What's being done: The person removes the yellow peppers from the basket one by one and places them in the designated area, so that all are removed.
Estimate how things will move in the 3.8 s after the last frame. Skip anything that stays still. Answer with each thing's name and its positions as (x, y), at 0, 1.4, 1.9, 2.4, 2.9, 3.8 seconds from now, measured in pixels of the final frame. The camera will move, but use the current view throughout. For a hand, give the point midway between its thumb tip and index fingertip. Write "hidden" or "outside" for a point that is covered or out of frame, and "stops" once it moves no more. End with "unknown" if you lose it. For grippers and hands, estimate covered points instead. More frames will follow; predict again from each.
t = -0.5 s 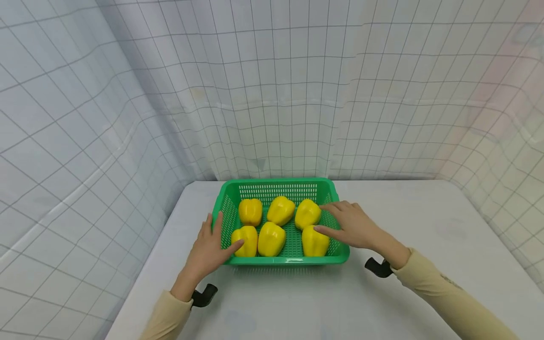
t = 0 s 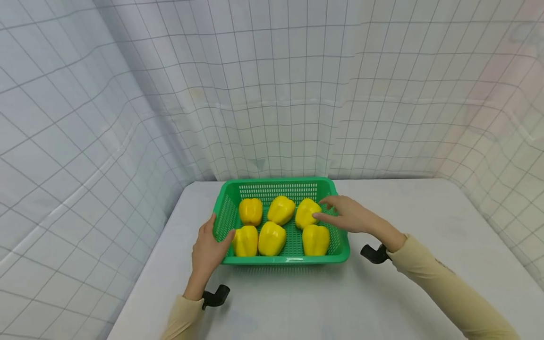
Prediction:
yellow bell pepper: (315, 240) (316, 240) (313, 239) (313, 239) (316, 235) (328, 219)
right hand: (308, 210) (298, 232) (295, 230) (295, 229) (300, 229) (316, 212)

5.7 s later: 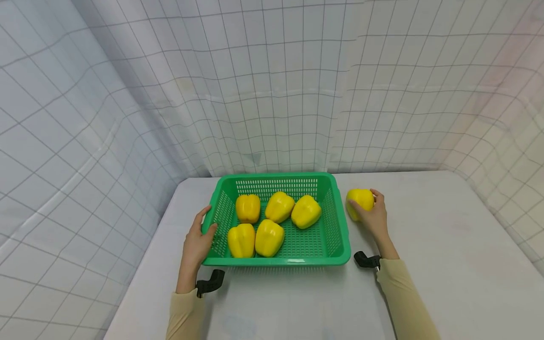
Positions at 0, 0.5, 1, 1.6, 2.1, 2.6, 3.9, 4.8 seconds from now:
right hand: (353, 195) (353, 195) (354, 195) (357, 194) (357, 183) (318, 178) (289, 200) (290, 210)

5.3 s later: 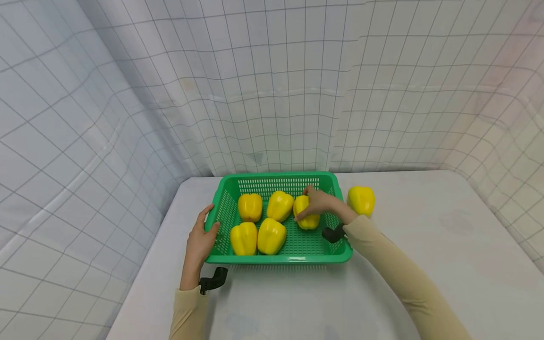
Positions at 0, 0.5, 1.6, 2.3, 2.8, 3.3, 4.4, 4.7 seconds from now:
yellow bell pepper: (307, 212) (306, 206) (321, 185) (343, 178) (364, 178) (381, 181) (391, 195) (389, 198)
right hand: (291, 205) (293, 198) (311, 178) (337, 171) (357, 170) (374, 173) (386, 188) (384, 191)

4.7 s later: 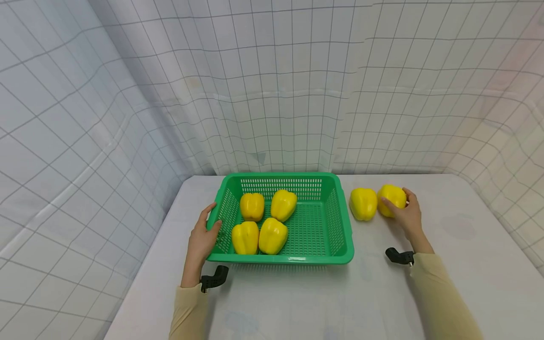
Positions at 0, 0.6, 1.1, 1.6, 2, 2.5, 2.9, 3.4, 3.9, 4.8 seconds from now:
right hand: (386, 193) (386, 195) (387, 196) (389, 195) (390, 187) (372, 179) (347, 179) (316, 190) (292, 201) (267, 226)

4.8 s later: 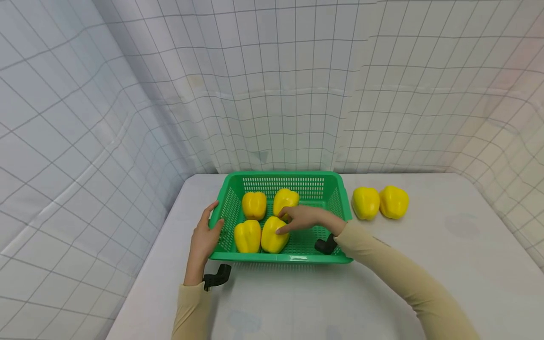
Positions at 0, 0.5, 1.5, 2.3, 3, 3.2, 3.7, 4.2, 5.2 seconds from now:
yellow bell pepper: (275, 234) (275, 235) (274, 238) (275, 236) (279, 232) (280, 231) (283, 227) (284, 224) (294, 215)
right hand: (269, 225) (265, 224) (264, 232) (265, 230) (268, 226) (269, 225) (272, 220) (273, 216) (281, 205)

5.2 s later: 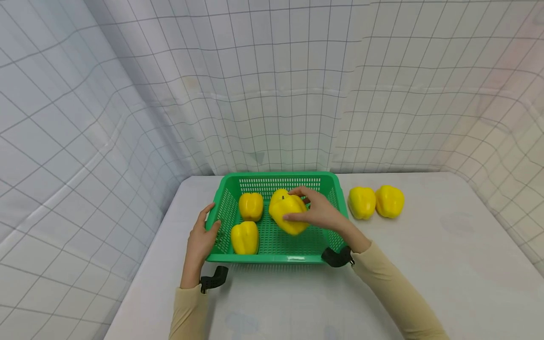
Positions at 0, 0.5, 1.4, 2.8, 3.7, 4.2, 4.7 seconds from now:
yellow bell pepper: (291, 215) (305, 201) (340, 190) (415, 187) (424, 196) (420, 202) (418, 201)
right hand: (278, 206) (297, 190) (336, 180) (410, 179) (420, 189) (417, 193) (414, 193)

